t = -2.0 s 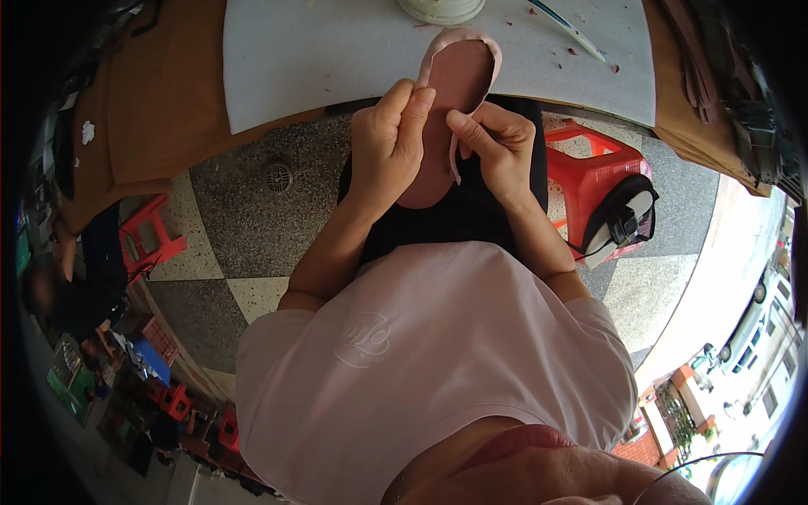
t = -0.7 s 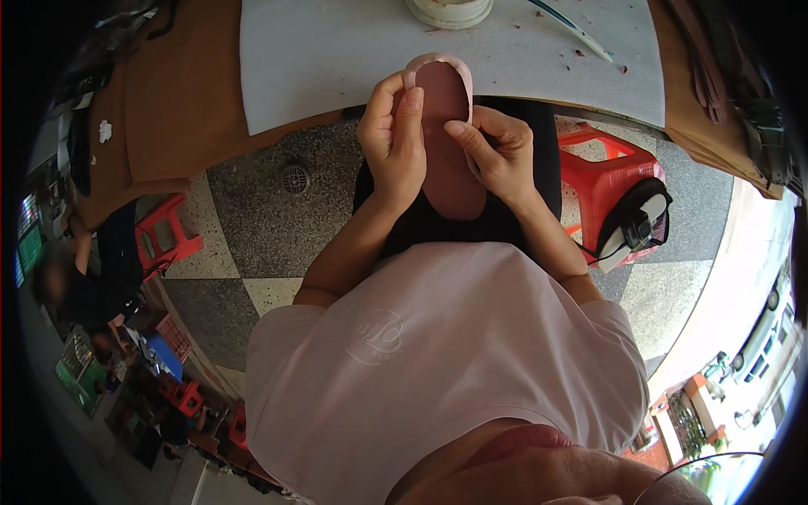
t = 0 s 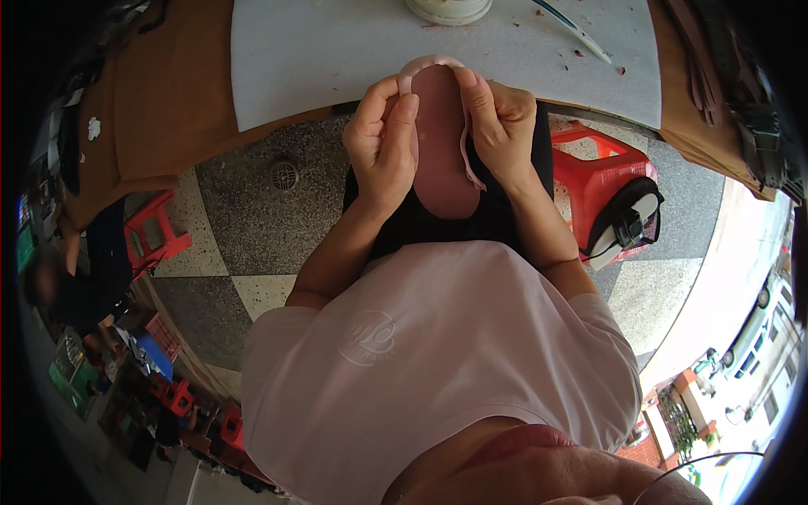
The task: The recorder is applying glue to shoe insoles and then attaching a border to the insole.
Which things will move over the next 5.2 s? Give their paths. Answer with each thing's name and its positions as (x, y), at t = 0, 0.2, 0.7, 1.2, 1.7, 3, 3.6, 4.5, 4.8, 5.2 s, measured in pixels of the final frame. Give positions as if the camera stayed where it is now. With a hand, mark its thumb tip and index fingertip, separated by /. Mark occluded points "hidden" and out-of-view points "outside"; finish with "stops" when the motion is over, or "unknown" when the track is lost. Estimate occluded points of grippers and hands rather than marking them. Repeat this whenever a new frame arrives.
pink insole with pale border strip: (441, 136) (438, 135) (430, 136) (437, 134) (456, 141) (441, 141) (419, 138) (416, 130) (446, 140) (480, 99)
left hand: (407, 99)/(416, 79) (407, 99)/(413, 82) (391, 94)/(402, 83) (402, 89)/(415, 84) (432, 99)/(442, 91) (417, 65)/(425, 83) (367, 66)/(387, 78) (393, 103)/(385, 67) (428, 144)/(425, 132) (421, 129)/(420, 126)
right hand: (462, 72)/(462, 119) (451, 78)/(461, 113) (430, 109)/(443, 128) (442, 142)/(458, 142) (459, 62)/(452, 66) (459, 105)/(461, 105) (433, 156)/(441, 155) (470, 142)/(474, 135) (469, 144)/(489, 141) (587, 98)/(591, 85)

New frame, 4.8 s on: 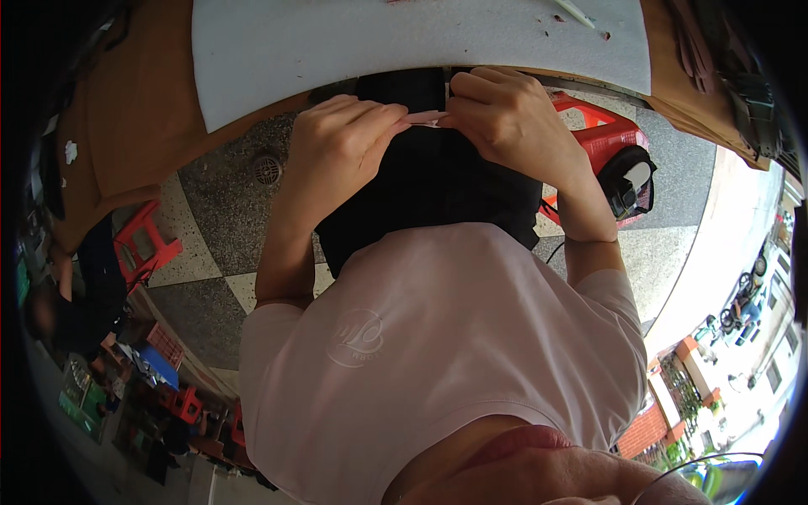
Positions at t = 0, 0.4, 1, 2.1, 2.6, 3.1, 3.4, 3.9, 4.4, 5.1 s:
pink insole with pale border strip: (424, 119) (458, 74) (443, 62) (426, 78) (430, 77) (433, 78) (431, 78) (435, 78) (439, 85) (465, 84)
left hand: (405, 125)/(401, 112) (397, 109)/(396, 107) (401, 99)/(412, 97) (399, 89)/(403, 89) (406, 92)/(408, 92) (409, 98)/(413, 87) (412, 95)/(411, 94) (415, 97)/(412, 104) (420, 99)/(420, 108) (442, 108)/(438, 123)
right hand: (449, 121)/(470, 116) (572, 66)/(576, 52) (472, 86)/(465, 83) (457, 92)/(450, 104) (461, 91)/(452, 103) (460, 91)/(453, 104) (460, 90)/(454, 103) (466, 89)/(457, 107) (471, 80)/(466, 110) (496, 78)/(492, 111)

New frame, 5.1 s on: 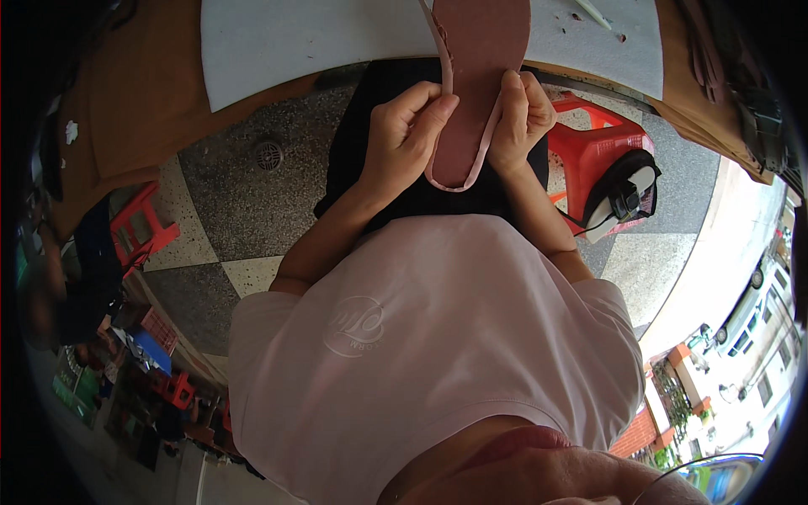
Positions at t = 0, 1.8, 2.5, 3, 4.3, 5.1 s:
pink insole with pale border strip: (477, 76) (443, 51) (458, 49) (445, 42) stops
left hand: (453, 98)/(448, 113) (424, 102)/(429, 102) (434, 108)/(440, 80) (424, 103)/(430, 80) stops
right hand: (509, 72)/(502, 104) (458, 97)/(457, 117) (467, 94)/(459, 103) (453, 103)/(443, 95) (454, 98)/(448, 96) (450, 96)/(443, 96)

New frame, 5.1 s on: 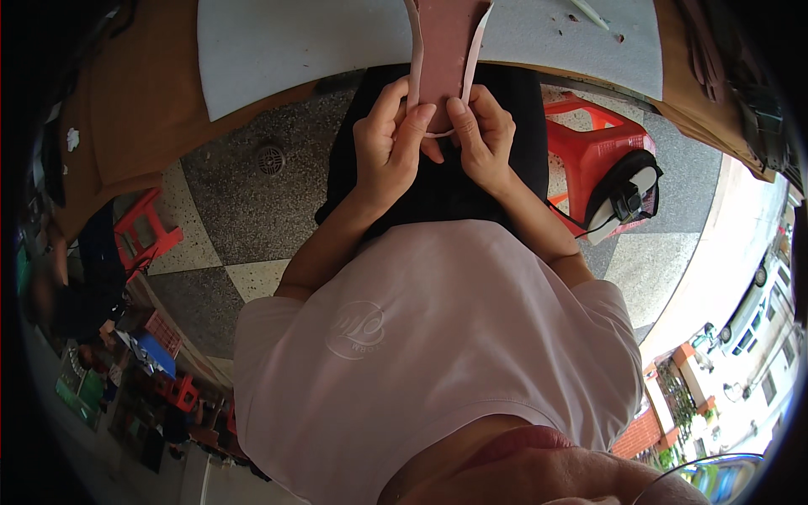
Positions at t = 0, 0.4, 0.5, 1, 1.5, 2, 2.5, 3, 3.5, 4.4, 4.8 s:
pink insole with pale border strip: (443, 43) (442, 42) (441, 43) (441, 43) (444, 45) (474, 53) (486, 62) (454, 79) (474, 56) (446, 6) (459, 16)
left hand: (429, 105)/(431, 82) (428, 104)/(430, 81) (428, 104)/(430, 81) (429, 104)/(428, 81) (428, 104)/(430, 81) (442, 121)/(448, 102) (455, 138)/(454, 135) (431, 94)/(424, 114) (452, 113)/(445, 127) (418, 106)/(418, 109) (436, 116)/(437, 114)
right hand: (450, 101)/(443, 101) (450, 100)/(443, 101) (449, 100)/(442, 101) (449, 99)/(439, 101) (447, 102)/(441, 105) (486, 83)/(468, 95) (515, 71)/(495, 83) (479, 89)/(471, 115) (506, 64)/(503, 107) (435, 97)/(463, 45) (465, 95)/(466, 48)

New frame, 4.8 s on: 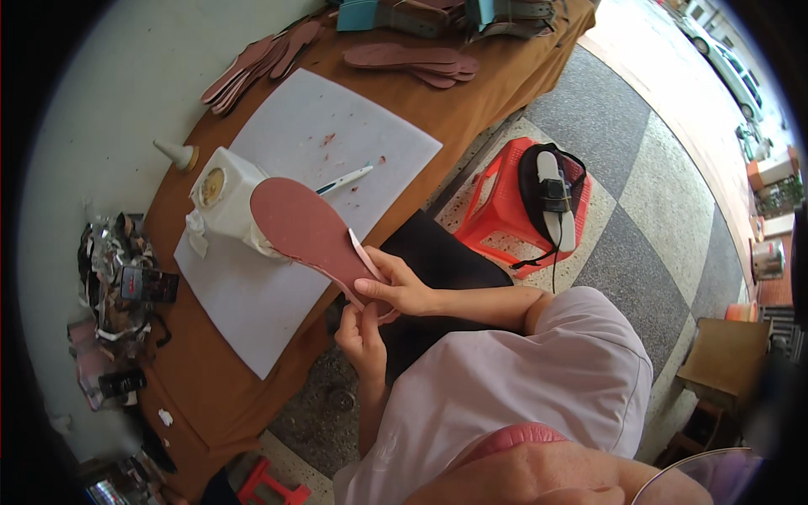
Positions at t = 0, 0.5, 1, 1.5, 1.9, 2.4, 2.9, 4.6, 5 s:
pink insole with pale border strip: (322, 246) (360, 146) (299, 57) (299, 47) (276, 64) (288, 67) hidden hidden (272, 69)
left hand: (368, 303)/(371, 301) (349, 272)/(348, 264) (307, 275)/(334, 256) (164, 312)/(150, 350) (134, 279)/(125, 313) (132, 259)/(120, 271) (81, 189)/(127, 209) (238, 255)/(232, 223) (275, 331)/(258, 289)
right hand: (356, 284)/(342, 257) (380, 195)/(372, 186) (341, 85)/(335, 77) (337, 57)/(338, 55) (307, 40)/(309, 47) (299, 41)/(315, 39) (331, 52)/(331, 41) (417, 48)/(427, 43) (417, 51)/(427, 46)

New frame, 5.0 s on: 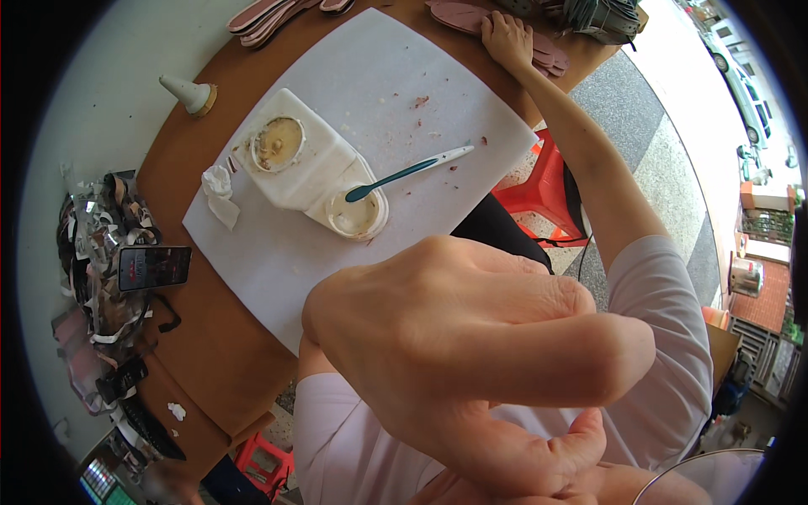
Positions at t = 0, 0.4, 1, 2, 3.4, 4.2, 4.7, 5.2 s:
left hand: (587, 392)/(590, 365) (573, 405)/(577, 396) (579, 401)/(600, 392) (577, 283)/(602, 281) unknown
right hand: (485, 19)/(493, 16) (483, 15)/(491, 12) (476, 16)/(486, 14) (475, 21)/(485, 18) (460, 22)/(475, 16) (461, 22)/(474, 15) (465, 20)/(477, 14) (467, 21)/(480, 15)

